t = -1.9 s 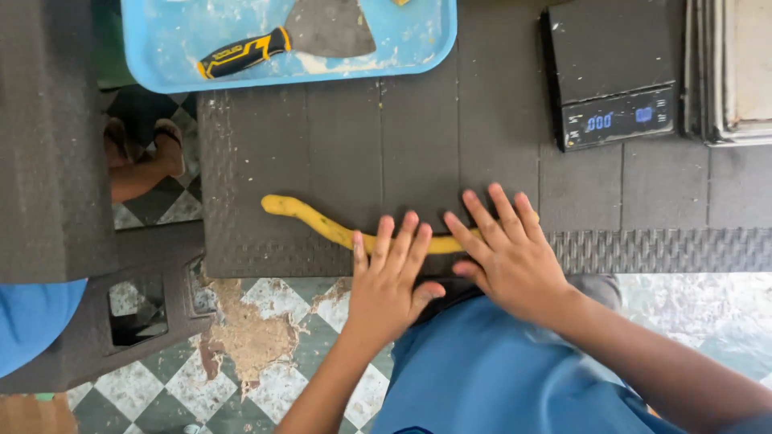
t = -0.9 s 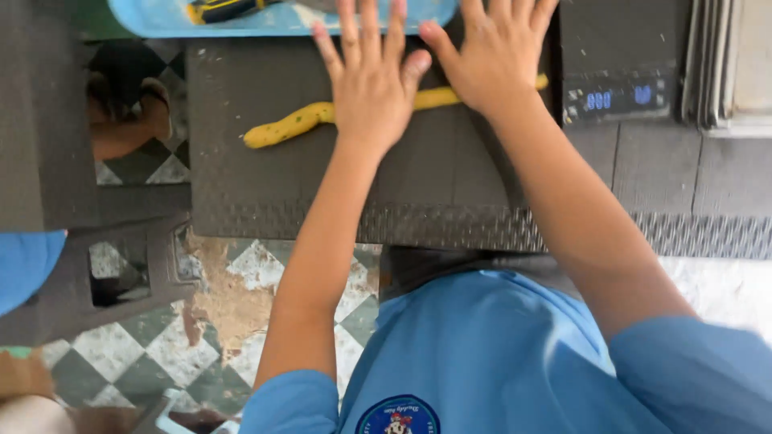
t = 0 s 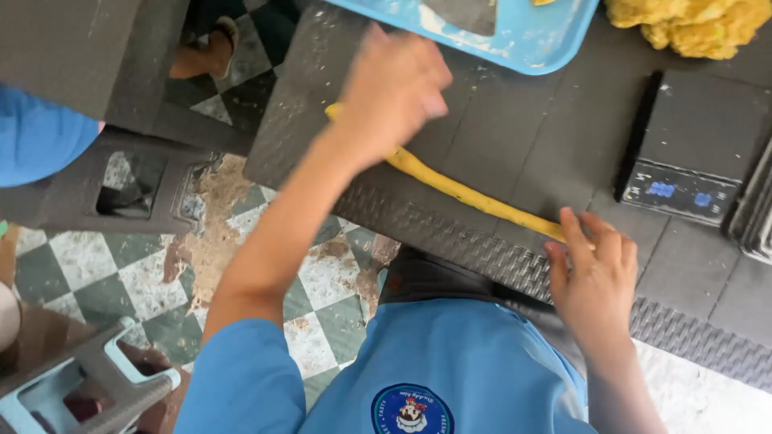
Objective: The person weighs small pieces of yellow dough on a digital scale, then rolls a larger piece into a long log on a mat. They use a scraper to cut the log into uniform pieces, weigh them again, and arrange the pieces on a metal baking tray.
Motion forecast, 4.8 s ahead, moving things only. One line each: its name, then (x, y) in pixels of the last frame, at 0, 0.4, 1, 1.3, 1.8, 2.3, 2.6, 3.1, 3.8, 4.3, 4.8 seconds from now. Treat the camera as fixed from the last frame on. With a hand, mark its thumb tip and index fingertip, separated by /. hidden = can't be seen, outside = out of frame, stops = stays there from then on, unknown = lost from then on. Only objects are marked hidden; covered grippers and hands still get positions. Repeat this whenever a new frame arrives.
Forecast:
long yellow dough log: (449, 187) (478, 187) (478, 187) (466, 183) (448, 179) (443, 180) (435, 172) (418, 161) (401, 151) (397, 143) (384, 130)
scraper with black and yellow handle: (446, 7) outside (682, 171) outside outside (766, 201) (736, 169) (624, 170) (537, 156) (531, 98) (463, 122)
left hand: (436, 95)/(443, 81) outside (521, 210)/(505, 165) (586, 237)/(592, 222) (585, 238)/(589, 236) (563, 229)/(565, 220) (546, 217)/(556, 212) (516, 211)/(521, 208) (474, 197)/(482, 194) (458, 189)/(466, 187) (419, 170)/(427, 152)
right hand: (550, 246)/(561, 216) (608, 253)/(645, 221) (551, 149)/(545, 131) outside (699, 152)/(716, 144) (667, 165)/(689, 152) (666, 137)/(686, 132) (582, 143)/(602, 141) (531, 129)/(546, 127) (521, 92)/(534, 89) (452, 94)/(468, 90)

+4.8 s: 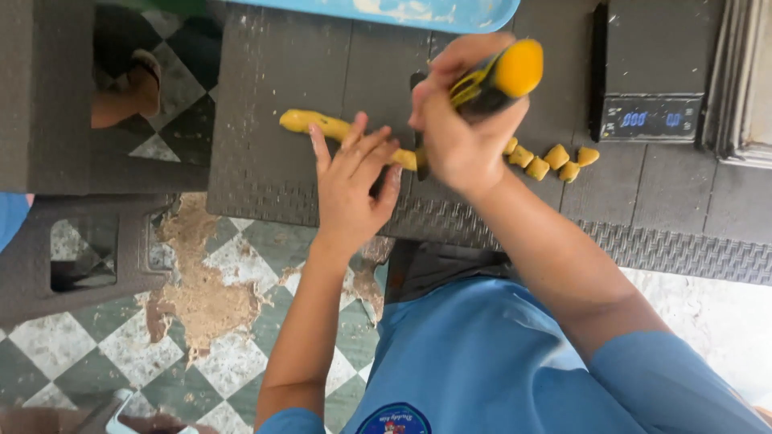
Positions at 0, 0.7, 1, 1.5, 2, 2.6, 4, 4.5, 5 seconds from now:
long yellow dough log: (350, 134) (323, 131) (323, 129) (307, 119) hidden hidden hidden hidden hidden
scraper with black and yellow handle: (452, 106) (387, 91) (384, 56) (319, 56) outside (281, 56) (414, 28) stops
small yellow dough piece: hidden hidden hidden hidden hidden hidden (303, 73) (514, 191) (590, 221)
left hand: (399, 166)/(401, 145) (361, 156)/(365, 138) (353, 157)/(355, 133) (322, 139)/(328, 122) (291, 142)/(285, 108) (286, 141)/(277, 111) (295, 80)/(292, 68) (516, 198)/(512, 185) (592, 237)/(589, 226)
right hand: (418, 79)/(435, 71) (355, 58)/(365, 57) (342, 35)/(354, 36) (290, 40)/(310, 43) (255, 0)/outside (237, 17)/(243, 19) outside (662, 157)/(682, 128) (657, 234)/(663, 217)

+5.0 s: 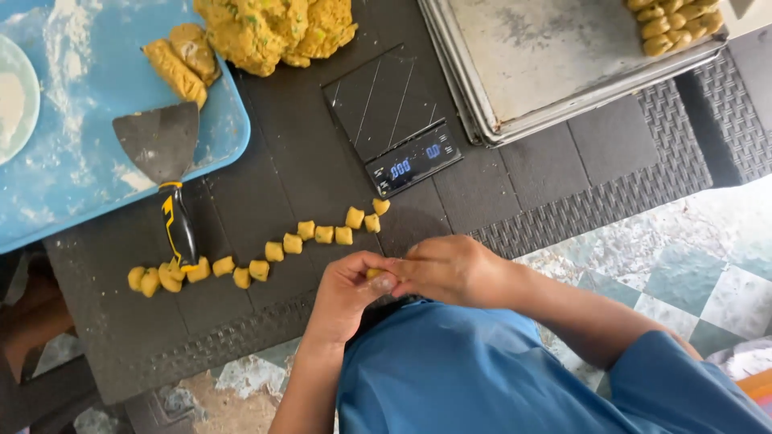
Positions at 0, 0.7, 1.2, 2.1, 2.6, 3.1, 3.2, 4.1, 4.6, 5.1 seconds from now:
small yellow dough piece: (375, 275) (378, 83) (378, 83) (378, 83) (414, 57) (387, 105) stops
small yellow dough piece: hidden (336, 275) (366, 263) (346, 274) (341, 276) hidden hidden hidden hidden hidden
left hand: (396, 280)/(393, 269) (348, 271)/(353, 265) (378, 263)/(389, 253) (360, 271)/(367, 264) (350, 270)/(360, 256) (354, 279)/(369, 275) stops
right hand: (394, 284)/(388, 269) (390, 189)/(387, 183) (379, 264)/(380, 260) (393, 166)/(386, 162) (408, 72)/(395, 45) (398, 104)/(384, 86) (430, 90)/(418, 69) (463, 168)/(449, 145) (444, 176)/(445, 147) (445, 178)/(443, 144)

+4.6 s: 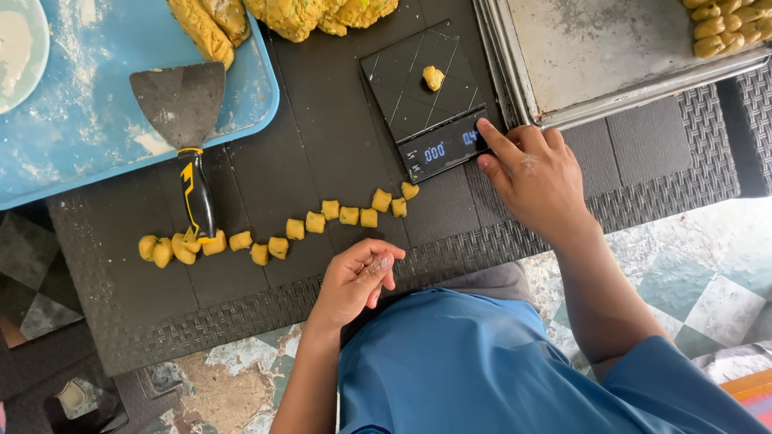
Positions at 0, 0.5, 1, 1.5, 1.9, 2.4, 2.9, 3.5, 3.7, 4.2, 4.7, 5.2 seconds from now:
small yellow dough piece: (433, 78) (433, 78) (433, 78) (432, 82) (418, 230) (420, 245) (432, 84) (432, 84) (433, 85) hidden hidden hidden
small yellow dough piece: hidden hidden (384, 255) (384, 246) (384, 239) (377, 253) (346, 270) (323, 289) (318, 272) (328, 265) (355, 241) (420, 221)
left hand: (386, 257)/(401, 253) (385, 255)/(400, 251) (394, 268)/(404, 240) (383, 251)/(395, 248) (406, 230)/(406, 217) (400, 248)/(397, 238) (332, 245)/(341, 258) (277, 260)/(311, 293) (298, 261)/(313, 270) (298, 243)/(333, 281) (364, 255)/(357, 224) (422, 235)/(409, 215)
right hand: (483, 159)/(485, 129) (482, 162)/(484, 126) (493, 170)/(494, 147) (437, 83)/(415, 75) (425, 238)/(416, 219) (419, 251)/(420, 240) (504, 74)/(494, 54) (453, 85)/(434, 66) (430, 86)/(416, 75) outside outside (417, 235)/(413, 206)

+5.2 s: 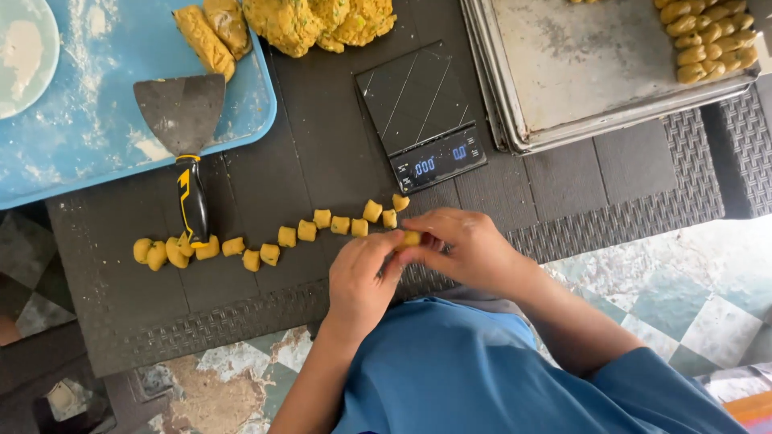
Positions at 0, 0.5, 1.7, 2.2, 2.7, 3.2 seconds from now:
small yellow dough piece: (409, 239) (415, 204) (408, 113) (408, 112) (413, 112) (416, 114)
left hand: (412, 251)/(400, 232) (380, 255)/(369, 244) (388, 274)/(384, 257) (381, 274)/(378, 266) (373, 271)/(378, 260) (385, 251)/(386, 240)
right hand: (406, 251)/(404, 223) (406, 213)/(402, 197) (390, 275)/(381, 264) (422, 129)/(419, 129) (477, 78)/(460, 57) (411, 121)/(413, 110)

